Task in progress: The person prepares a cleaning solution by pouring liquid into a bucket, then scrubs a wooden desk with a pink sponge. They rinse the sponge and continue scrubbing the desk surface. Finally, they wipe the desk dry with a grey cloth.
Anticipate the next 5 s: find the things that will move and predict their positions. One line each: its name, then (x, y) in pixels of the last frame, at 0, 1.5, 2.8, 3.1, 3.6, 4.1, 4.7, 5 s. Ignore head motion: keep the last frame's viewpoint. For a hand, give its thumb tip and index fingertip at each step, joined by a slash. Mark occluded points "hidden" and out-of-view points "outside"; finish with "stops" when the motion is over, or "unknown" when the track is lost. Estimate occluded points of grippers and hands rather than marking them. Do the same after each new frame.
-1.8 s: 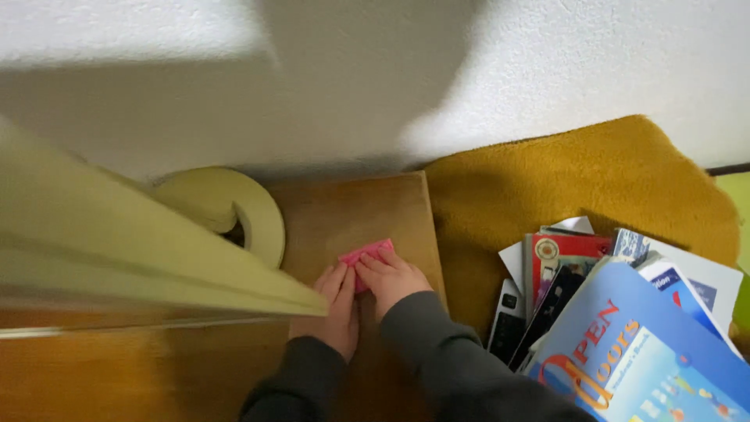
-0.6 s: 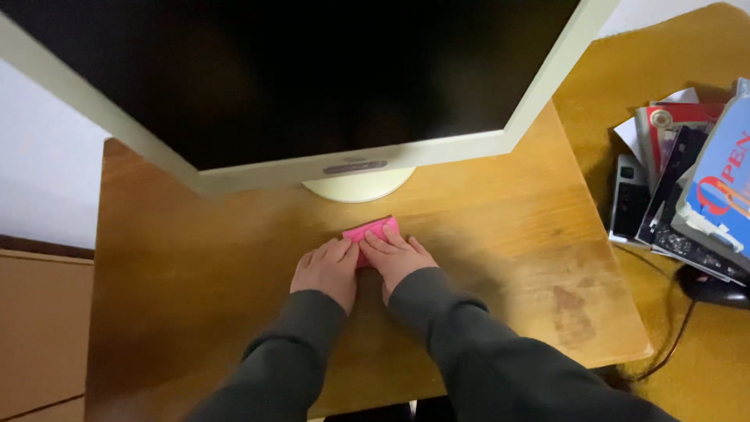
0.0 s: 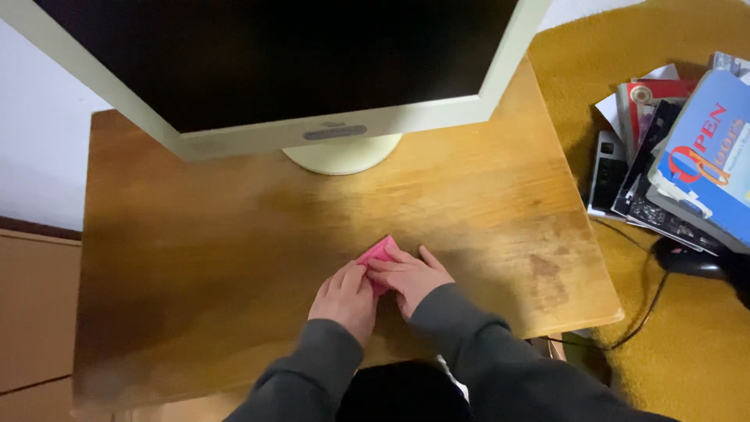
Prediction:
pink sponge with green scouring side: (377, 261) (501, 290) (420, 272) (409, 308) (349, 281) (308, 332) (283, 289) (263, 325)
left hand: (371, 292)/(365, 275) (492, 315)/(487, 316) (402, 290)/(405, 289) (391, 332)/(391, 325) (332, 299)/(337, 293) (293, 364)/(294, 345) (276, 308)/(277, 299) (256, 358)/(259, 338)
right hand: (402, 295)/(368, 269) (524, 334)/(488, 297) (448, 303)/(408, 281) (427, 347)/(397, 316) (379, 323)/(337, 285) (329, 380)/(296, 341) (300, 333)/(264, 300) (294, 372)/(239, 340)

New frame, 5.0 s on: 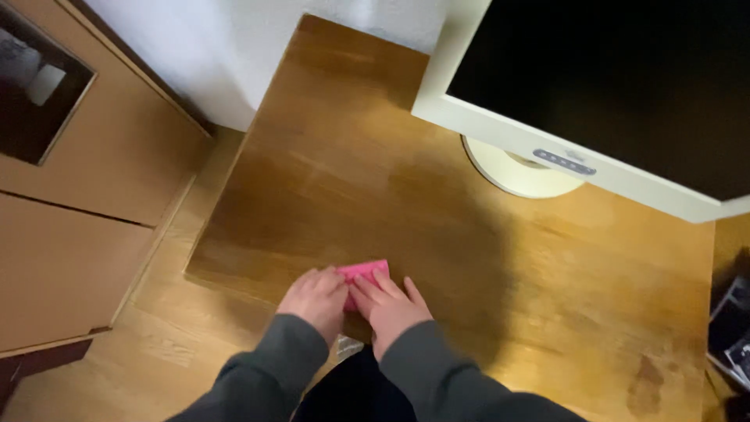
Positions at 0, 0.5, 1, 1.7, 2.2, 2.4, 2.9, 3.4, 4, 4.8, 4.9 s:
pink sponge with green scouring side: (363, 279) (371, 245) (339, 285) (319, 230) (266, 236) (272, 253) (322, 265) (386, 257) (461, 202) (461, 163) (464, 166)
left hand: (341, 303)/(347, 287) (355, 264)/(356, 254) (329, 310)/(324, 305) (304, 251)/(308, 242) (250, 258)/(251, 257) (252, 278)/(251, 276) (305, 297)/(305, 292) (374, 287)/(372, 283) (439, 228)/(444, 217) (457, 195)/(455, 186) (460, 192)/(463, 180)
right hand: (382, 337)/(346, 283) (382, 291)/(357, 248) (369, 334)/(327, 296) (343, 271)/(309, 232) (283, 279)/(254, 247) (284, 297)/(263, 264) (327, 301)/(309, 280) (406, 281)/(375, 271) (480, 231)/(456, 202) (473, 189)/(454, 177) (480, 192)/(463, 177)

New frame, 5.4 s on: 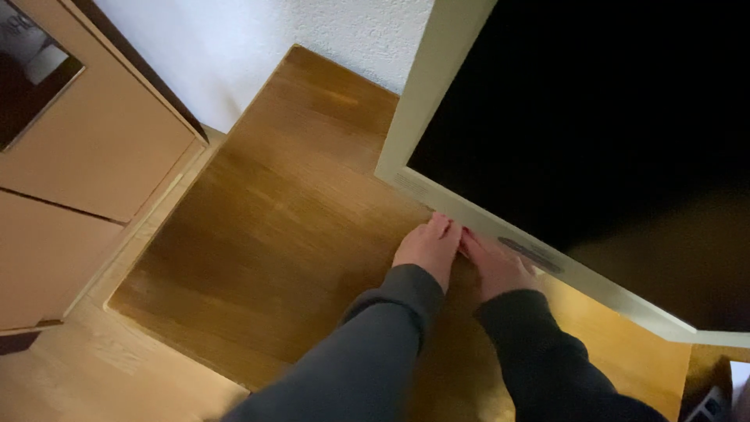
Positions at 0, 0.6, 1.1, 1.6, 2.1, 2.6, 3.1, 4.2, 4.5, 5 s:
pink sponge with green scouring side: (462, 239) (522, 266) (490, 275) (406, 255) (311, 265) (249, 265) (236, 239) (200, 257) (232, 212) (222, 234)
left hand: (455, 251)/(455, 231) (496, 282)/(497, 269) (460, 291)/(461, 289) (377, 268)/(380, 268) (274, 279)/(279, 276) (218, 271)/(213, 278) (207, 248)/(211, 254) (180, 269)/(184, 268) (209, 226)/(217, 225) (190, 237)/(188, 239)
right hand: (462, 270)/(461, 226) (516, 314)/(511, 273) (490, 323)/(478, 287) (416, 309)/(394, 257) (317, 310)/(302, 271) (268, 311)/(246, 273) (237, 291)/(227, 245) (197, 308)/(186, 262) (222, 266)/(218, 212) (214, 290)/(216, 241)

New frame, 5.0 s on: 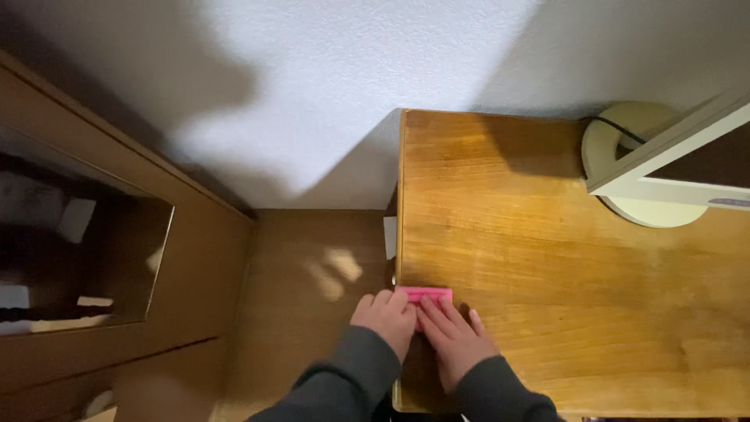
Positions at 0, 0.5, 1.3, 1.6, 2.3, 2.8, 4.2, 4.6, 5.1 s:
pink sponge with green scouring side: (423, 302) (417, 255) (421, 226) (428, 175) (526, 150) (555, 184) (560, 155) (509, 133) (452, 125)
left hand: (409, 318)/(404, 321) (399, 275)/(399, 270) (408, 245)/(410, 234) (410, 196)/(414, 183) (506, 160)/(508, 164) (532, 175)/(531, 179) (539, 149)/(536, 158) (485, 129)/(486, 133) (431, 127)/(433, 129)
right hand: (441, 353)/(416, 311) (433, 297)/(409, 259) (426, 279)/(416, 232) (424, 216)/(420, 183) (502, 186)/(517, 154) (533, 239)/(536, 198) (533, 187)/(544, 154) (499, 177)/(501, 144) (452, 165)/(440, 137)

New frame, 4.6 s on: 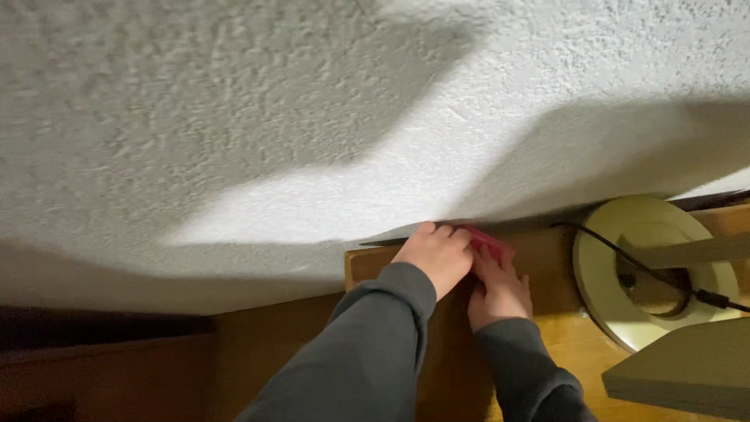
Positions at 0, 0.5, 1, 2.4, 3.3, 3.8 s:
pink sponge with green scouring side: (485, 246) (414, 247) (396, 297) outside outside outside
left hand: (455, 253)/(458, 258) (389, 258)/(392, 260) (381, 313)/(377, 322) outside outside outside
right hand: (483, 294)/(477, 250) (423, 293)/(403, 255) (417, 330)/(386, 307) outside outside outside

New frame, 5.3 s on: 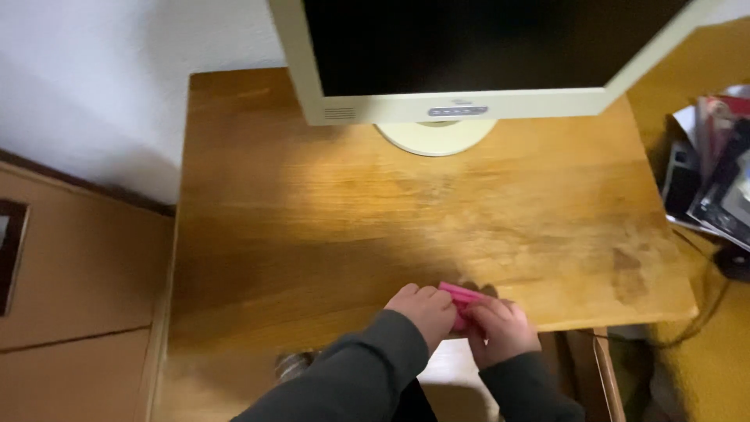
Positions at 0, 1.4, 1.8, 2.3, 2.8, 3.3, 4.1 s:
pink sponge with green scouring side: (461, 302) (310, 384) outside outside outside outside outside
left hand: (445, 318)/(443, 320) (289, 378)/(296, 379) outside outside outside outside outside
right hand: (475, 329)/(465, 315) (308, 421)/(307, 390) outside outside outside outside outside

